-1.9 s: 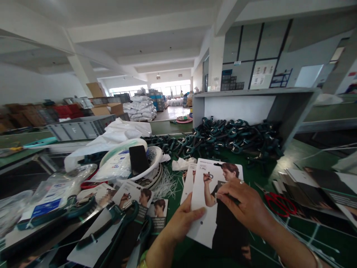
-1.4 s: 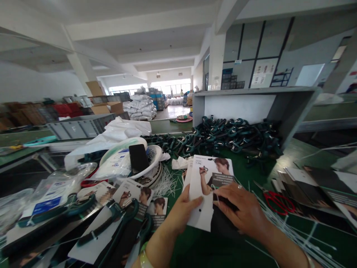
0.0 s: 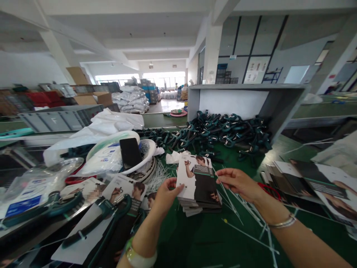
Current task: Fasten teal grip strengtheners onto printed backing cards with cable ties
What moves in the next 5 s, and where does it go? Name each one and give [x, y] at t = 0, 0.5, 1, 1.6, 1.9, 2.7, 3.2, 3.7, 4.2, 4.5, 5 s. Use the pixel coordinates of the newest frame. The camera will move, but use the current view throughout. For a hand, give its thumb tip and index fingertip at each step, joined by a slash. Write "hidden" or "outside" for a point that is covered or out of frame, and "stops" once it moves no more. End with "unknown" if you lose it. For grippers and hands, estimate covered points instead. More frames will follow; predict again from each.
printed backing card: [196, 179] [195, 181] [194, 180] [195, 182] [198, 184] [200, 182] [208, 180] [208, 173] [204, 181] [196, 184] [197, 180]
white cable tie: [200, 167] hidden hidden [197, 165] [200, 165] [202, 167] [204, 163] [198, 165] [194, 168] stops
white cable tie: [215, 174] [197, 183] [198, 184] [196, 191] [199, 194] [204, 193] [205, 183] [218, 187] [209, 182] [190, 192] [192, 190]
left hand: [186, 185]/[181, 181] [186, 192]/[183, 184] [184, 192]/[181, 185] [192, 195]/[191, 190] [193, 198]/[194, 195] [191, 186]/[189, 189] [203, 181]/[204, 185] [221, 185]/[220, 193] [205, 182]/[201, 183] [188, 190]/[188, 195] [181, 183]/[183, 184]
right hand: [218, 178]/[217, 175] [200, 185]/[198, 188] [203, 187]/[203, 192] [199, 194]/[197, 193] [210, 198]/[203, 196] [217, 204]/[211, 196] [219, 199]/[216, 185] [224, 191]/[218, 187] [216, 200]/[209, 187] [207, 202]/[196, 193] [216, 157]/[212, 151]

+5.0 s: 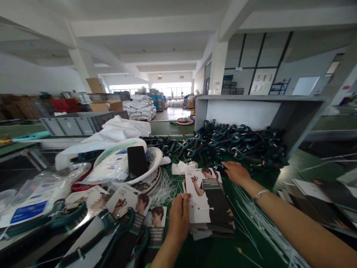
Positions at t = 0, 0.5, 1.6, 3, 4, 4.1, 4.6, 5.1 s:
printed backing card: [207, 197] [209, 197] [209, 206] [210, 204] stops
teal grip strengthener: [219, 167] [219, 158] hidden [206, 188] stops
white cable tie: [201, 183] [202, 182] hidden [204, 182] [206, 188] stops
left hand: [190, 200]/[191, 200] [196, 210]/[194, 194] [202, 218]/[187, 189] [205, 177]/[204, 177] [207, 187]/[209, 187] stops
right hand: [226, 171]/[221, 164] [221, 160]/[221, 159] unknown

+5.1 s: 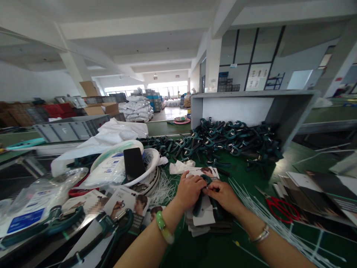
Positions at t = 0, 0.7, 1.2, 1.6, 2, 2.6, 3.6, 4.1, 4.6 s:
white cable tie: [204, 185] [205, 186] [205, 185] [206, 180] [204, 180] hidden [190, 190] stops
left hand: [204, 187]/[207, 186] [204, 187]/[207, 187] [204, 190]/[208, 183] [207, 184]/[209, 185] [208, 190]/[210, 189] [206, 191]/[202, 188] [187, 205]/[183, 202] [189, 207]/[190, 197] [192, 206]/[197, 200]
right hand: [204, 189]/[211, 196] [204, 190]/[210, 196] [203, 190]/[209, 194] [206, 186]/[206, 187] [205, 187]/[203, 187] [208, 198]/[207, 201] [211, 216]/[210, 218] [200, 206]/[198, 205] [201, 207]/[199, 205]

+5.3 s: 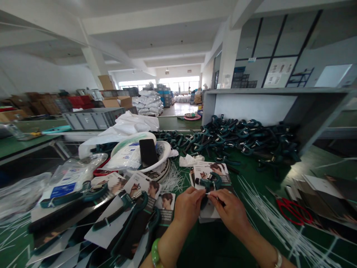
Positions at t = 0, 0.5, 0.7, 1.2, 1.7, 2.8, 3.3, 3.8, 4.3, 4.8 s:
teal grip strengthener: [211, 185] [211, 185] [211, 185] [211, 185] [211, 185] [216, 184] [216, 184] stops
white cable tie: [201, 181] [201, 181] [201, 181] [201, 181] [201, 181] [207, 176] [207, 177] [207, 177] [207, 178] [209, 176]
white cable tie: [206, 193] [206, 193] [206, 193] [206, 193] [208, 194] [209, 196] [209, 193] [214, 193] [214, 192] [219, 192]
left hand: [202, 194]/[206, 191] [202, 194]/[206, 191] [202, 194]/[206, 191] [203, 194]/[207, 192] [207, 196]/[210, 197] [204, 194]/[202, 192] [209, 192]/[203, 191] [211, 195]/[205, 193] [211, 195]/[209, 189] [213, 196]/[216, 197]
right hand: [211, 196]/[209, 195] [211, 196]/[209, 196] [211, 196]/[209, 196] [210, 195]/[207, 196] [210, 198]/[207, 193] [218, 206]/[217, 212] [217, 199]/[215, 201] [223, 202]/[218, 200] [226, 200]/[222, 200] [231, 203]/[227, 203]

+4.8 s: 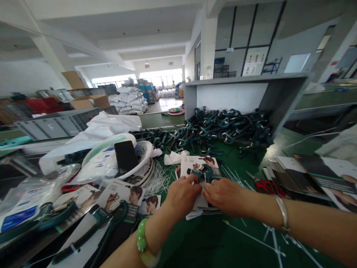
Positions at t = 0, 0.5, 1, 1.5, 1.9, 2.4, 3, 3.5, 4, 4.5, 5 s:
red-handled scissors: [267, 187] [267, 187] [264, 185] [261, 184] [239, 184] [220, 175] [219, 172] [217, 173] [218, 182] [211, 190] [203, 183]
left hand: [196, 192]/[199, 192] [195, 194]/[197, 194] [190, 194]/[191, 181] [194, 192]/[195, 187] [190, 189]/[192, 190] [190, 190]/[195, 189] [199, 182]/[199, 183] [201, 181]/[201, 182] [198, 178]/[198, 181] [193, 187]/[189, 187] [193, 186]/[190, 186]
right hand: [212, 196]/[210, 197] [212, 202]/[209, 199] [247, 180]/[248, 181] [268, 186]/[265, 187] [243, 188]/[237, 178] [226, 179]/[215, 173] [226, 174]/[219, 171] [224, 174]/[213, 170] [224, 180]/[220, 179] [219, 199]/[216, 185] [214, 194]/[211, 184]

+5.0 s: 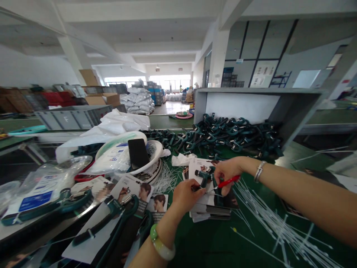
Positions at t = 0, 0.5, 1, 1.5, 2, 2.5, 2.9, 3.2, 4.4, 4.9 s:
printed backing card: [211, 185] [212, 185] [131, 180] [70, 198] stops
printed backing card: hidden hidden [207, 185] [207, 185] [206, 184] [210, 194] [217, 197] [209, 194] [213, 199] [221, 211]
teal grip strengthener: [210, 179] [212, 180] [127, 174] [67, 191] stops
red-handled scissors: [221, 185] [229, 195] [269, 190] [279, 195] stops
white cable tie: [199, 173] [202, 173] [112, 169] hidden hidden hidden hidden hidden hidden hidden
white cable tie: [207, 189] [209, 189] hidden hidden hidden hidden [36, 202] stops
white cable tie: hidden hidden hidden hidden [255, 186] [250, 172] [220, 188] [222, 192] [214, 195] [215, 203]
left hand: [204, 189]/[199, 189] [203, 187]/[200, 188] [107, 195]/[102, 190] [164, 189]/[159, 183] [196, 181]/[187, 182] [205, 196]/[198, 183] [214, 203]/[211, 187] [206, 200]/[197, 181] [212, 203]/[199, 182] [207, 210]/[204, 187]
right hand: [226, 198]/[221, 188] [230, 207]/[226, 198] [266, 191]/[262, 188] [254, 196]/[257, 198] [258, 192]/[257, 197] [250, 181]/[244, 182] [220, 192]/[221, 197] [235, 201]/[229, 201] [217, 203]/[218, 207] [220, 186]/[211, 199]

